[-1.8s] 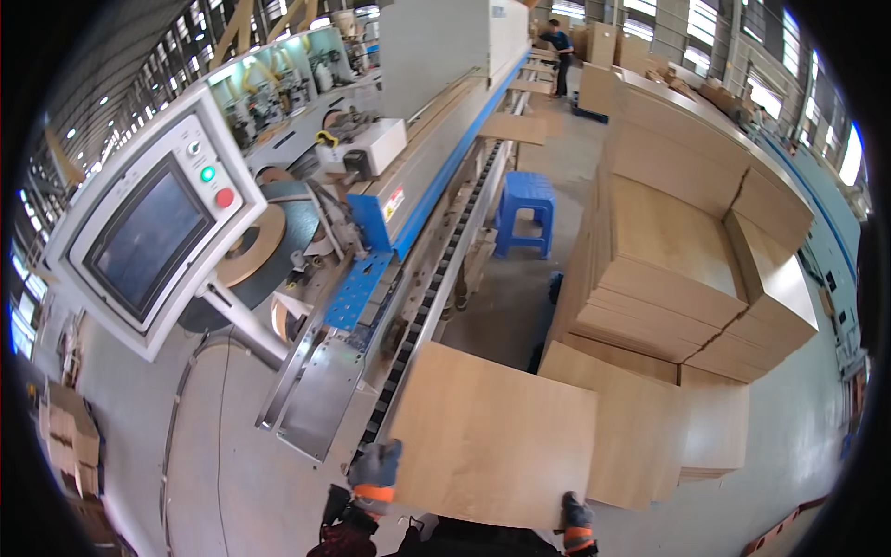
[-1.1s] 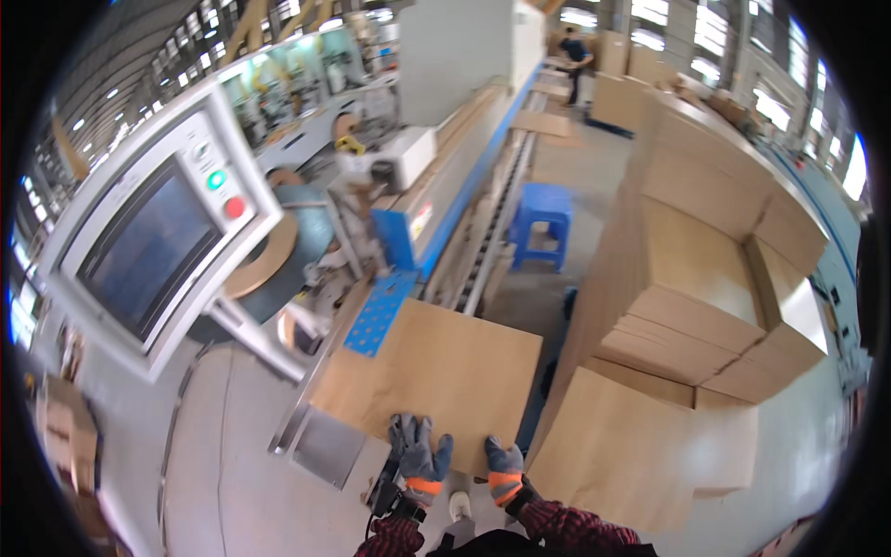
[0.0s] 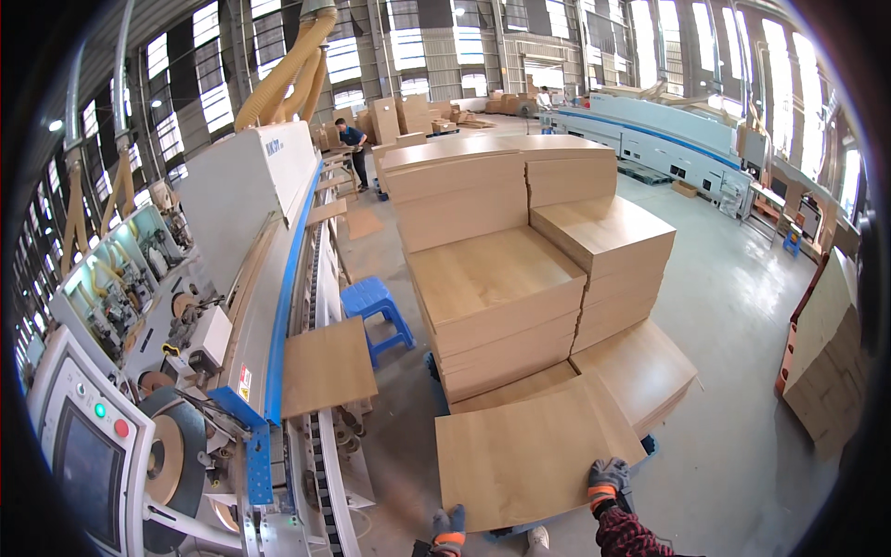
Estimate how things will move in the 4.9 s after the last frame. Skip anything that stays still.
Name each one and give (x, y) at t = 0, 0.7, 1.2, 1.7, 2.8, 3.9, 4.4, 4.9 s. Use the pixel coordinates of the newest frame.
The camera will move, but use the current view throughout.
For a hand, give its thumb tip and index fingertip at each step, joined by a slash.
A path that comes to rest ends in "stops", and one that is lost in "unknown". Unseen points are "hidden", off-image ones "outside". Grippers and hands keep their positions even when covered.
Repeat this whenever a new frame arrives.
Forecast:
light wood panel: (529, 457) (457, 503) (311, 521) (297, 467) (301, 237) stops
light wood panel: hidden (518, 468) (518, 468) (518, 468) (428, 502) (297, 477) (315, 442) (288, 301)
left hand: (458, 508)/(449, 508) (384, 552)/(391, 554) outside (347, 510)/(324, 507) (365, 547)/(362, 553) (348, 528)/(325, 532) (336, 473)/(315, 474) (489, 499)/(486, 503)
right hand: (600, 463)/(614, 464) (555, 484)/(560, 492) (413, 548)/(412, 549) (390, 471)/(406, 477) (522, 498)/(534, 507) (390, 496)/(407, 500) (388, 448)/(396, 452) (605, 444)/(628, 437)

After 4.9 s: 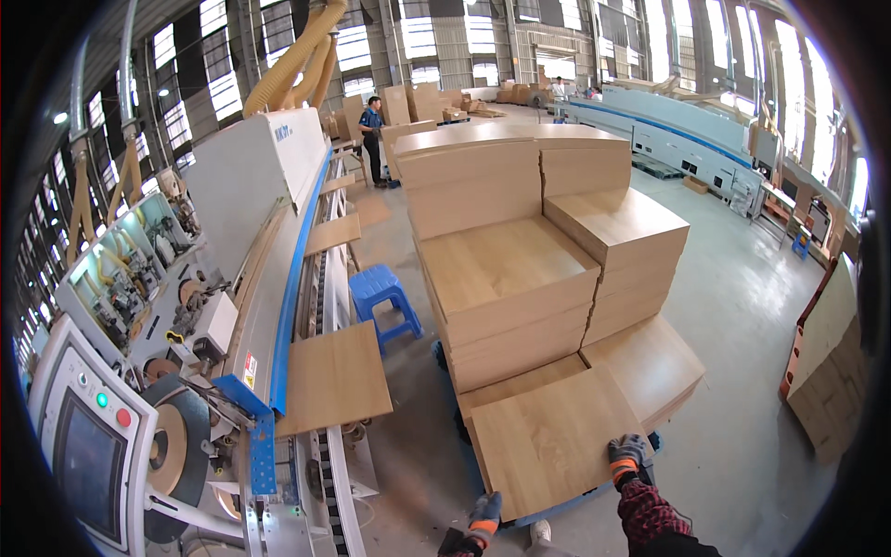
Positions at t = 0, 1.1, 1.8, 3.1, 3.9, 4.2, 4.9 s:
light wood panel: (557, 443) (353, 514) (325, 466) (313, 279) stops
light wood panel: hidden (557, 440) (557, 440) (509, 470) (332, 508) (329, 487) (332, 419)
left hand: (496, 492)/(493, 496) outside (348, 511)/(324, 512) (430, 516)/(427, 522) outside (363, 532)/(338, 531) (342, 450)/(321, 451)
right hand: (614, 440)/(637, 434) (441, 536)/(459, 534) (397, 480)/(412, 484) (587, 475)/(595, 485) (413, 542)/(413, 539) (405, 510)/(418, 511) (466, 456)/(470, 455)

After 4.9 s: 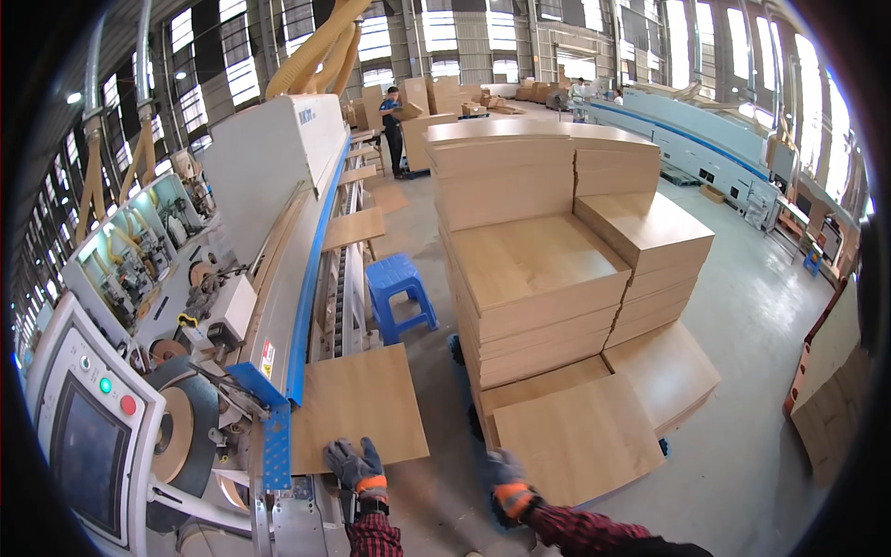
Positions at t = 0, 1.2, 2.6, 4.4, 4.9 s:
light wood panel: (355, 411) (363, 175) stops
light wood panel: (578, 439) (424, 509) (361, 402) (392, 176) (392, 176)
light wood panel: hidden (578, 441) (578, 441) (342, 488) (360, 432)
left hand: (364, 444)/(341, 443) outside (371, 456)/(352, 452) (393, 539)/(370, 534) (379, 468)/(363, 464)
right hand: (491, 455)/(494, 453) (504, 521)/(507, 528) (468, 445)/(476, 445) (425, 510)/(429, 510) (418, 443)/(426, 448)

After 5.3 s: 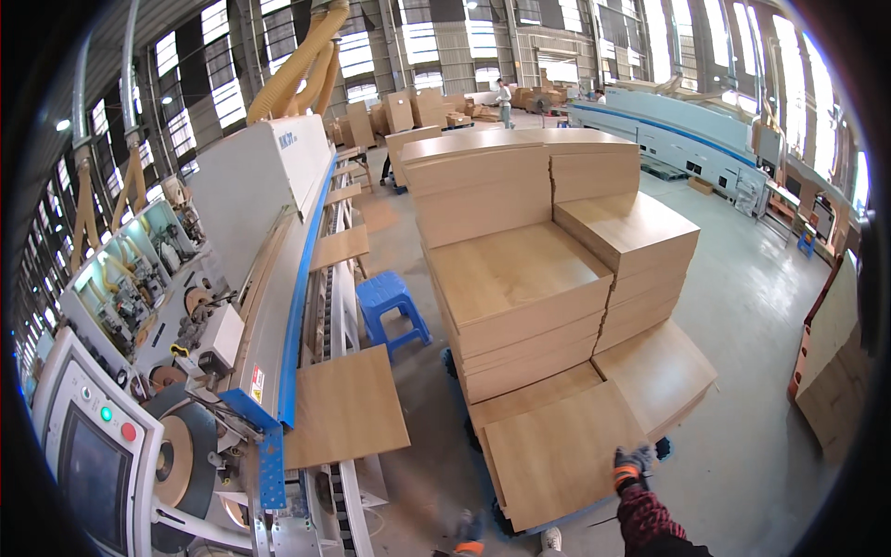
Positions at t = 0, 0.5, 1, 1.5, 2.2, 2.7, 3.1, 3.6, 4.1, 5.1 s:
light wood panel: (564, 451) (546, 469) (405, 518) (347, 500) (359, 430) (357, 215) stops
light wood panel: hidden hidden (558, 433) (558, 433) (558, 433) (550, 432) (491, 499) (374, 529) (349, 504) (355, 219)
left hand: (472, 528)/(475, 515) (472, 514)/(469, 518) outside outside/(349, 555) (355, 466)/(335, 465) (498, 485)/(489, 489) outside/(430, 554) outside (375, 555)/(354, 552) (490, 498)/(477, 501)
right hand: (617, 449)/(647, 447) (615, 476)/(622, 483) (491, 535)/(501, 541) (420, 536)/(416, 537) (432, 457)/(438, 461) (614, 436)/(635, 431) (568, 495)/(576, 500) outside (421, 534)/(424, 537) (611, 433)/(636, 427)

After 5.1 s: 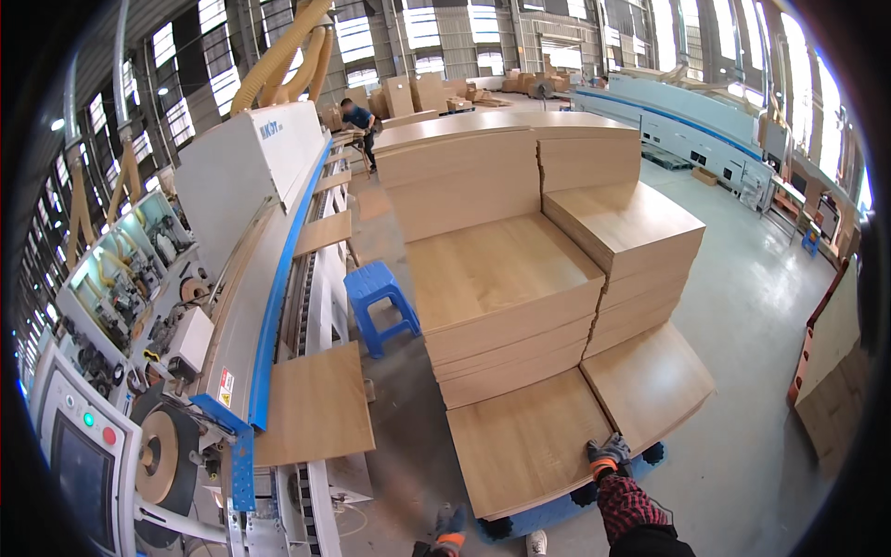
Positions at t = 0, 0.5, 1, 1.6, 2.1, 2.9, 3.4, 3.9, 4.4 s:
light wood panel: (529, 439) (491, 485) (356, 532) (291, 520) (303, 472) (323, 353) stops
light wood panel: hidden (532, 445) (532, 445) (532, 445) (532, 445) (532, 443) (428, 540) (314, 555) (312, 483)
left hand: (461, 506)/(448, 508) (418, 544)/(426, 544) outside outside (321, 502)/(295, 505) (473, 486)/(463, 494) outside outside (336, 522)/(328, 520)
right hand: (592, 442)/(620, 435) (566, 485)/(581, 490) outside (384, 555)/(384, 553) (370, 483)/(382, 484) (574, 449)/(598, 443) (512, 520)/(527, 531) outside (382, 482)/(394, 487)

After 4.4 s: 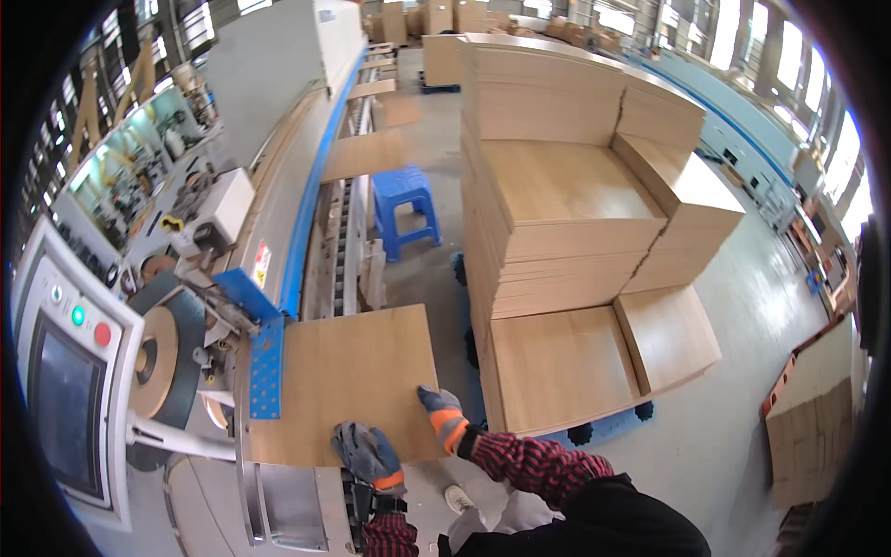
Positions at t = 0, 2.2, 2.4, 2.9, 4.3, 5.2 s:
light wood panel: (345, 386) (370, 148) (370, 148) (370, 148) hidden hidden
light wood panel: (562, 368) (347, 406) (344, 391) (344, 326) (386, 156) (386, 156)
light wood panel: hidden (565, 369) (565, 369) (565, 369) (585, 380) (410, 427)
small stack of light wood panels: hidden hidden hidden hidden (609, 374) (575, 386)
left hand: (374, 433)/(363, 430) (372, 465)/(348, 462) (362, 439)/(336, 438) (335, 365)/(317, 370) (563, 398)/(544, 402) (368, 519)/(333, 517)
right hand: (421, 388)/(426, 396) (415, 422)/(422, 423) (416, 394)/(423, 401) (474, 347)/(474, 350) (631, 412)/(648, 410) (503, 469)/(499, 467)

